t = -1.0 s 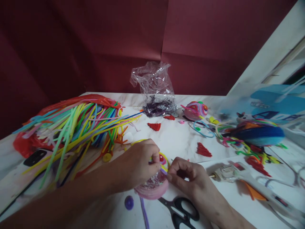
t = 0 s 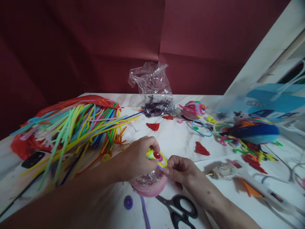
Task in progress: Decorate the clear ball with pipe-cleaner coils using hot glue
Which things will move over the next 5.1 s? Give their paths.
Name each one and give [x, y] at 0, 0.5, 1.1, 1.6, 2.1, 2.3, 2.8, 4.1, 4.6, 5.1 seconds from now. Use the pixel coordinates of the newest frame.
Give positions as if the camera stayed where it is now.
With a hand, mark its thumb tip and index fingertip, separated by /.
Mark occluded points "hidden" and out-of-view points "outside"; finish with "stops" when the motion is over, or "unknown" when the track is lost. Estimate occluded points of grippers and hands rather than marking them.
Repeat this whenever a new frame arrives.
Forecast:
clear ball decorated with pink and yellow pipe cleaners: [150, 176] [146, 182] [151, 197] [151, 195] [150, 194] [149, 194] [148, 195] [151, 193] stops
white hot glue gun: [241, 175] [241, 175] [241, 175] [241, 175] [241, 175] [241, 175] [241, 175] hidden hidden [211, 153]
left hand: [154, 161]/[158, 154] [145, 164]/[149, 149] [145, 182]/[159, 173] [150, 201]/[164, 182] [147, 202]/[158, 182] [148, 204]/[158, 182] [150, 208]/[157, 183] [150, 203]/[157, 179] [150, 206]/[156, 177] [150, 200]/[155, 171]
right hand: [162, 167]/[169, 173] [155, 166]/[152, 158] [155, 180]/[152, 169] [156, 178]/[155, 167] [164, 175]/[161, 160] [175, 180]/[170, 166] [167, 197]/[155, 184] unknown

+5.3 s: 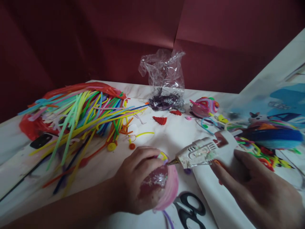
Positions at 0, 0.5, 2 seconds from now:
left hand: [161, 191]/[167, 163] [158, 195]/[164, 158] [149, 172]/[166, 163]
right hand: [220, 166]/[230, 163] [218, 165]/[230, 164] [217, 168]/[236, 168]

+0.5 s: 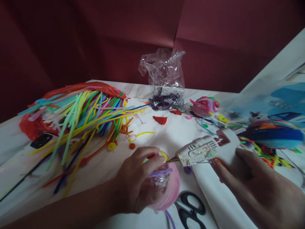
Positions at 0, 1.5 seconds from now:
left hand: [159, 195]/[164, 158] [150, 172]/[166, 163]
right hand: [219, 165]/[231, 164] [217, 168]/[237, 167]

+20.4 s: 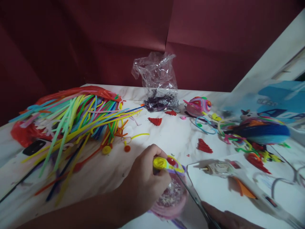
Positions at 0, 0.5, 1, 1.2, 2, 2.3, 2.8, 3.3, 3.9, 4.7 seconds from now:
clear ball decorated with pink and yellow pipe cleaners: [169, 192] [169, 190] [170, 189] [170, 190] [172, 193] [172, 191] [173, 191] [175, 192] [176, 195] [176, 194]
black-handled scissors: hidden hidden [203, 192] [194, 199] [206, 206] stops
left hand: [159, 173]/[167, 161] [163, 170]/[168, 163] [163, 170]/[166, 162] [162, 172]/[167, 164] [167, 177]/[172, 164] [166, 176]/[174, 167] [165, 177]/[177, 172] [166, 176]/[176, 172] [166, 179]/[177, 171] [170, 179]/[179, 171]

